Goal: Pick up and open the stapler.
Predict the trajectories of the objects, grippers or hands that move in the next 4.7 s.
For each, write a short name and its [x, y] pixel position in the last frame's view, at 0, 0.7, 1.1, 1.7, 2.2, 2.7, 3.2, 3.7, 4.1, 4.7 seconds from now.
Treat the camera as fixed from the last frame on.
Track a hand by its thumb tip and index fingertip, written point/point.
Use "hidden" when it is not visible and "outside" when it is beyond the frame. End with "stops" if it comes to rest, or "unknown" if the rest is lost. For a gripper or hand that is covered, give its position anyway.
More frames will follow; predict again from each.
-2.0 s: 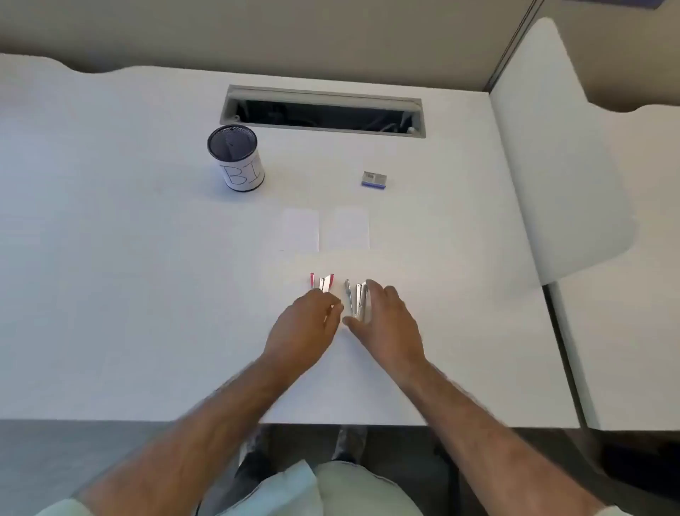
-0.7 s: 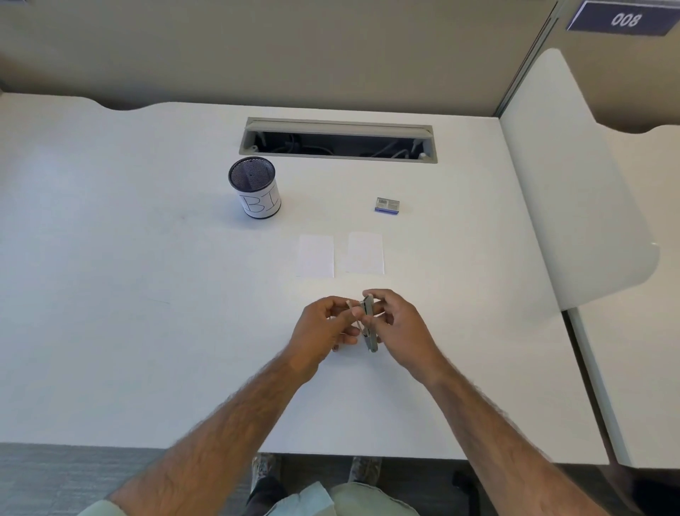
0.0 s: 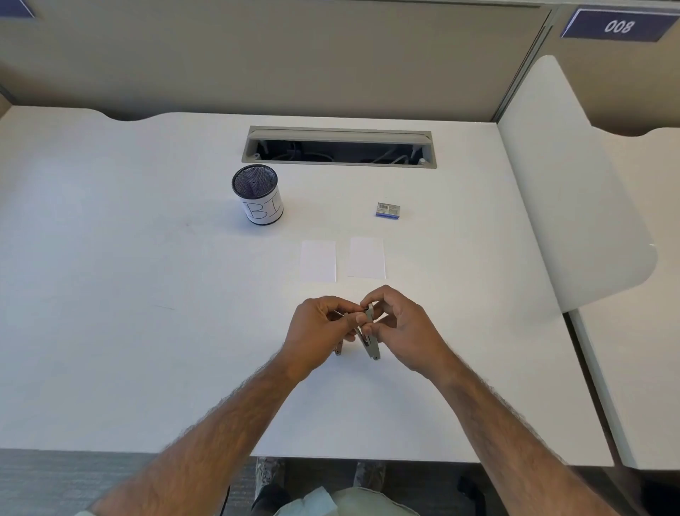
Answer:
gray metal stapler: [369, 333] [383, 290] [382, 287] [358, 296] [338, 299] [343, 299] [355, 293] [361, 287] [359, 285] [367, 283]
left hand: [360, 315]/[362, 316] [335, 308]/[335, 286] [337, 297]/[333, 277] [316, 291]/[319, 279] [329, 298]/[332, 289] [323, 299]/[330, 289] [324, 293]/[328, 284] [317, 289]/[320, 281] [323, 288]/[331, 281] [343, 290]/[348, 280]
right hand: [367, 326]/[363, 308] [414, 277]/[429, 261] [421, 284]/[433, 276] [385, 309]/[358, 283] [387, 316]/[331, 286] [362, 316]/[347, 298] [362, 291]/[362, 287] [379, 280]/[380, 277] [382, 285]/[374, 293] [398, 286]/[385, 291]

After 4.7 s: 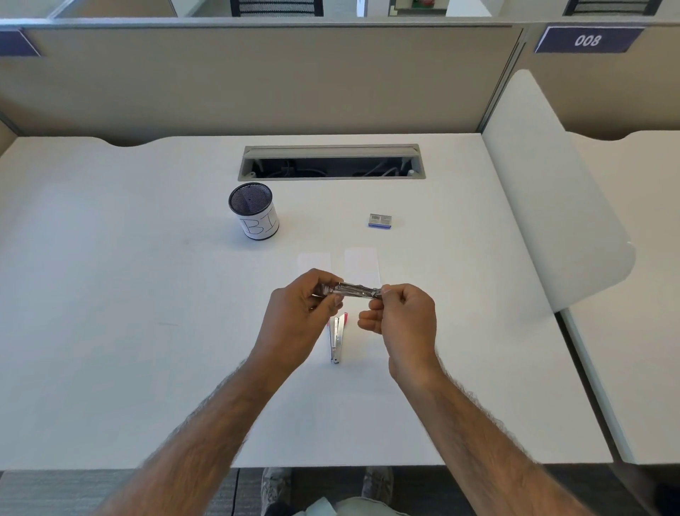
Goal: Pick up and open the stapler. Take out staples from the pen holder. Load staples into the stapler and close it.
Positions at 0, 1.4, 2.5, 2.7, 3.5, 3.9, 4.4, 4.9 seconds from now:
gray metal stapler: [361, 290] [382, 321] [379, 333] [388, 337] stops
left hand: [337, 298]/[341, 288] [370, 325]/[369, 327] [355, 339]/[354, 333] [334, 314]/[329, 303] [265, 264]/[240, 243] [256, 266]/[238, 244] [275, 269]/[274, 247] [363, 216]/[355, 225]
right hand: [390, 292]/[377, 298] [403, 315]/[402, 319] [398, 306]/[402, 324] [376, 291]/[367, 291] [259, 190]/[251, 190] [260, 184]/[249, 185] [389, 227]/[380, 230] [396, 227]/[390, 224]

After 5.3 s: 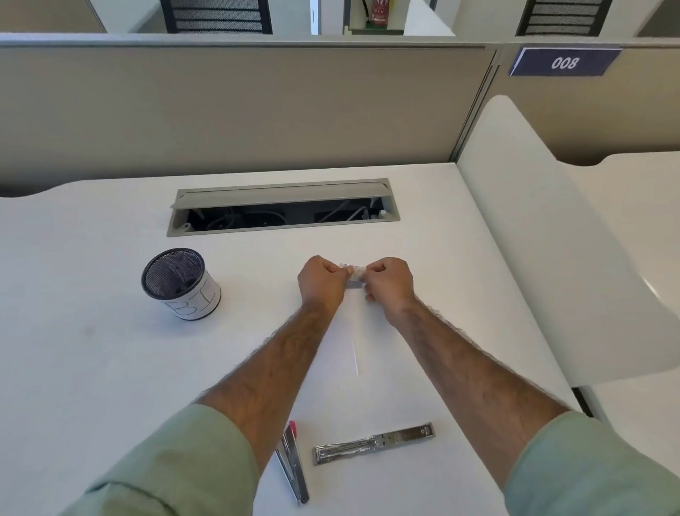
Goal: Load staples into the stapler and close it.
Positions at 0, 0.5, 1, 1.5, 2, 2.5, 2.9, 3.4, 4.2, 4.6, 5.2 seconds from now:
small blue and white staple box: [354, 275] [340, 283] [338, 290] [339, 290] [336, 288] [337, 288] [339, 291] [341, 287] [341, 283] [347, 284] [347, 285]
left hand: [346, 268]/[339, 276] [326, 279]/[325, 285] [324, 287]/[323, 293] [325, 287]/[325, 293] [325, 285]/[326, 289] [324, 287]/[324, 293] [324, 291]/[326, 297] [326, 288]/[327, 293] [326, 283]/[327, 288] [333, 284]/[332, 291] [332, 282]/[330, 289]
right hand: [368, 279]/[367, 277] [354, 281]/[354, 278] [349, 287]/[353, 284] [363, 291]/[356, 282] [346, 283]/[360, 284] [356, 289]/[359, 288] [363, 290]/[364, 286] [366, 289]/[363, 282] [400, 271]/[400, 278] [370, 288]/[371, 287] [365, 284]/[369, 285]

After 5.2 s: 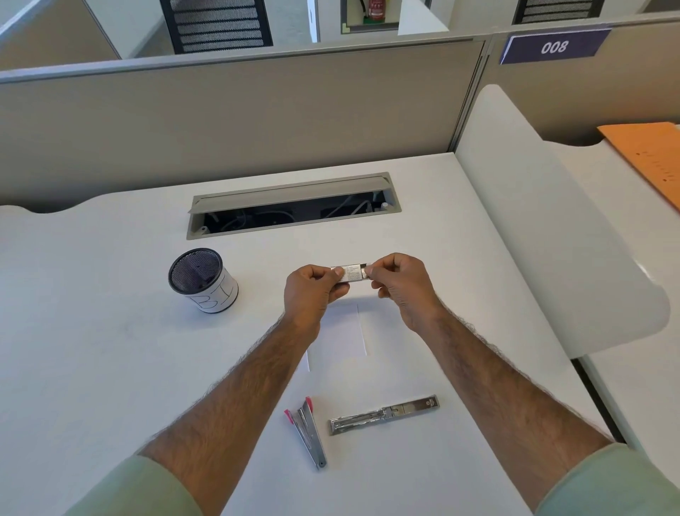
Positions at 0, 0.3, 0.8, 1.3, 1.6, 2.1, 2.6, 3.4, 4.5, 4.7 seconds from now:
gray metal stapler: [382, 415] [382, 415] [382, 415] [382, 415] [382, 415] [382, 415] [382, 415] [382, 415] [372, 400] [374, 393]
small blue and white staple box: [352, 273] [352, 272] [357, 269] [369, 255] stops
left hand: [338, 271]/[336, 278] [338, 270]/[338, 277] [345, 267]/[337, 266] [355, 254]/[354, 251] [358, 249]/[357, 250] [357, 248]/[355, 249] [275, 335]/[276, 322] [287, 505]/[265, 440] [355, 412]/[353, 413] [350, 409]/[351, 405]
right hand: [368, 272]/[372, 272] [368, 272]/[372, 269] [373, 268]/[372, 268] [383, 257]/[382, 255] [386, 248]/[385, 248] [393, 253]/[389, 249] [419, 304]/[405, 293] [381, 428]/[372, 419] [376, 405]/[375, 390] [377, 393]/[387, 382]

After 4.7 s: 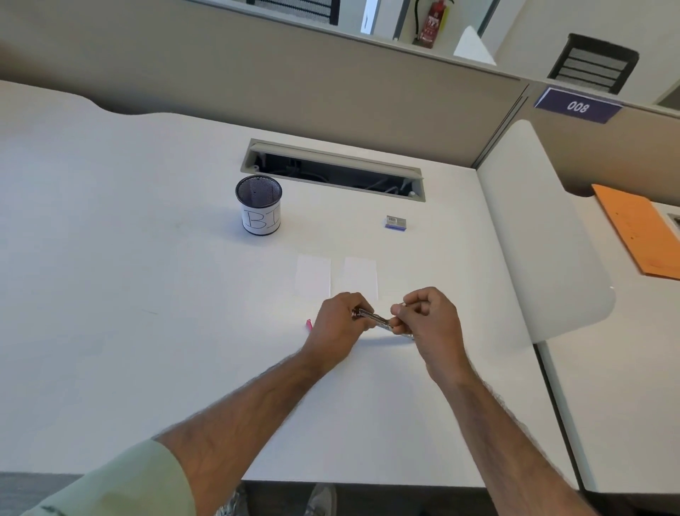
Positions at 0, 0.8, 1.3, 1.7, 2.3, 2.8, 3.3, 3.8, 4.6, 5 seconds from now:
gray metal stapler: [382, 322] [367, 286] [361, 290] [358, 282] [378, 266] [373, 267] [385, 266] [394, 297] [372, 283] [373, 296]
left hand: [369, 322]/[370, 318] [351, 294]/[359, 281] [351, 296]/[358, 282] [350, 288]/[357, 273] [352, 278]/[354, 262] [351, 272]/[353, 258] [346, 266]/[349, 252] [361, 283]/[364, 281] [345, 271]/[382, 247] [350, 280]/[384, 261]
right hand: [397, 309]/[406, 303] [368, 288]/[363, 286] [370, 294]/[368, 298] [378, 285]/[362, 285] [388, 258]/[384, 252] [382, 263]/[379, 262] [401, 282]/[384, 245] [397, 255]/[395, 226] [367, 299]/[366, 255] [366, 312]/[363, 278]

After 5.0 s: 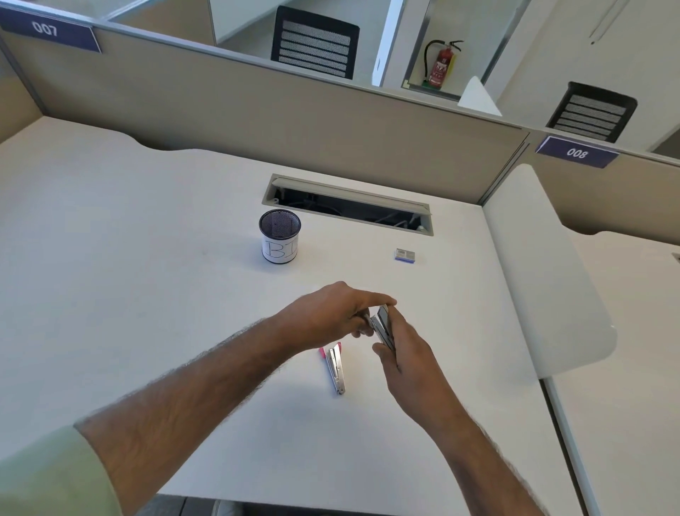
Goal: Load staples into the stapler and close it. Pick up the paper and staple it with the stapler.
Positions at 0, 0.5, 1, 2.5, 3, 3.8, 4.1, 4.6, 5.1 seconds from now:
gray metal stapler: [384, 328] [385, 329] [382, 346] [374, 361] stops
small white paper: [370, 300] [370, 300] [370, 300] [370, 300] [363, 301] [370, 260] [374, 263] [376, 267] [375, 278]
left hand: [364, 312]/[395, 296] [365, 318]/[396, 302] [335, 310]/[343, 306] [299, 315]/[284, 290] [297, 313]/[282, 289] [361, 263]/[361, 272] [362, 264]/[365, 274] [362, 265]/[364, 279] [382, 265]/[382, 271]
right hand: [378, 343]/[376, 311] [380, 339]/[383, 312] [374, 349]/[387, 358] [368, 315]/[378, 287] [374, 320]/[371, 304] [373, 266]/[379, 260] [377, 267]/[376, 271] [380, 274]/[375, 281] [377, 276]/[376, 290]

